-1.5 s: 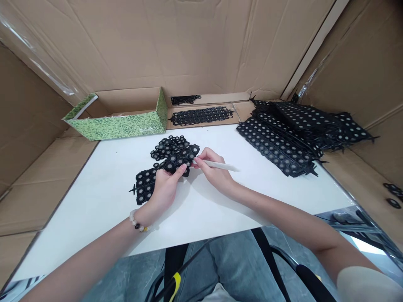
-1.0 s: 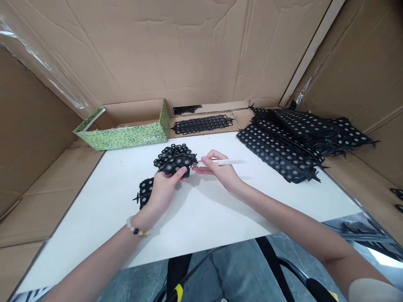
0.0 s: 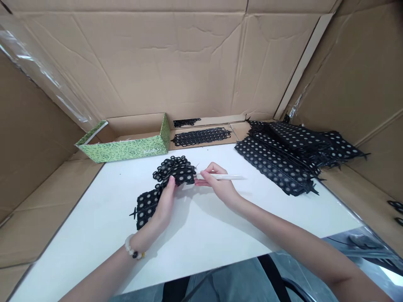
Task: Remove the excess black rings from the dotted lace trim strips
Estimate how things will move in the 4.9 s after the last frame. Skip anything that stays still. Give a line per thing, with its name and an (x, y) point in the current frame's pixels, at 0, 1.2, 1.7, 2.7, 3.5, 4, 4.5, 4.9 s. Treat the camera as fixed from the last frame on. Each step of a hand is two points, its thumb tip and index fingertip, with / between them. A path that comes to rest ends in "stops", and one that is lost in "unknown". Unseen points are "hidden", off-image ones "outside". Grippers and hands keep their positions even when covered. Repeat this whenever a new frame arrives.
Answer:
black dotted trim strip: (164, 186) (168, 183) (169, 183) (169, 184) (169, 186) (168, 185) (172, 188) (172, 188)
white pen-like tool: (220, 177) (218, 174) (218, 182) (218, 177) (215, 185) (216, 178) (218, 181) (217, 185)
left hand: (175, 176)/(186, 180) (186, 183)/(184, 180) (189, 184)/(186, 184) (188, 184)/(187, 185) (191, 185)/(190, 184) (180, 178)/(182, 178) (189, 184)/(188, 185) (190, 184)/(189, 185)
right hand: (201, 171)/(206, 176) (200, 172)/(204, 177) (198, 177)/(203, 184) (198, 174)/(205, 180) (197, 180)/(203, 185) (198, 175)/(205, 181) (199, 177)/(205, 184) (198, 180)/(203, 186)

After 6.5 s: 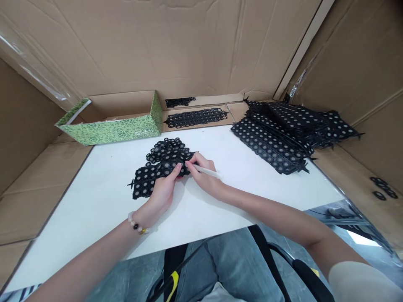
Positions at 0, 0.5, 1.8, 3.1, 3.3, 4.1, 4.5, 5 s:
black dotted trim strip: (162, 171) (163, 170) (165, 171) (165, 168) (163, 169) (168, 169) (170, 169) (171, 167)
white pen-like tool: (205, 170) (210, 160) (209, 161) (206, 166) (205, 165) (207, 167) (207, 168) (210, 161)

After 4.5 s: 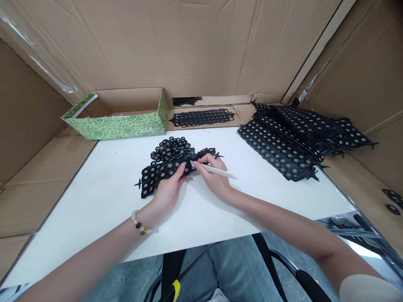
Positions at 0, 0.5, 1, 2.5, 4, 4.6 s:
black dotted trim strip: (176, 169) (177, 166) (177, 166) (184, 161) (182, 165) (181, 165)
white pen-like tool: (214, 169) (218, 163) (217, 167) (231, 144) (217, 163) (217, 163)
right hand: (194, 162)/(198, 167) (198, 156)/(204, 168) (196, 160)/(202, 167) (210, 149)/(218, 155) (198, 158)/(202, 164) (198, 162)/(204, 168)

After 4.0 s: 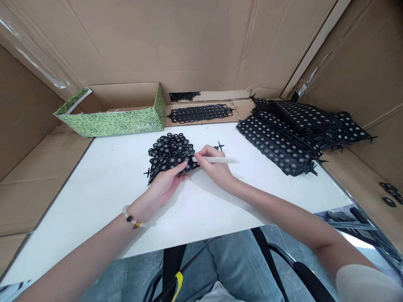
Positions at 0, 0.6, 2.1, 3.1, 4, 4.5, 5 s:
right hand: (196, 154)/(200, 161) (196, 158)/(202, 164) (194, 162)/(193, 165) (195, 162)/(196, 165) (196, 161)/(197, 164) (199, 158)/(200, 160) (198, 163)/(199, 165)

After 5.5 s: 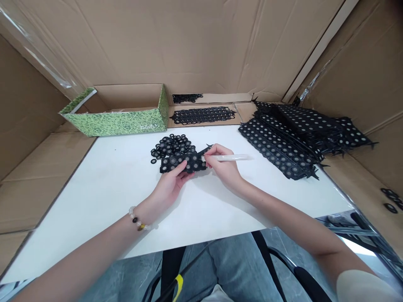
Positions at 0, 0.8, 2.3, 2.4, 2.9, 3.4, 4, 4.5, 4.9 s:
white pen-like tool: (225, 158) (219, 163) (223, 157) (224, 158) (221, 160) (217, 164) (221, 159) (219, 162) (218, 160)
left hand: (187, 161)/(188, 160) (191, 163)/(190, 163) (186, 160)/(189, 160) (188, 162)/(188, 159) (192, 163)/(192, 162) (193, 163)/(194, 162) (195, 170)/(193, 162) (193, 167)/(191, 162) (195, 166)/(194, 162)

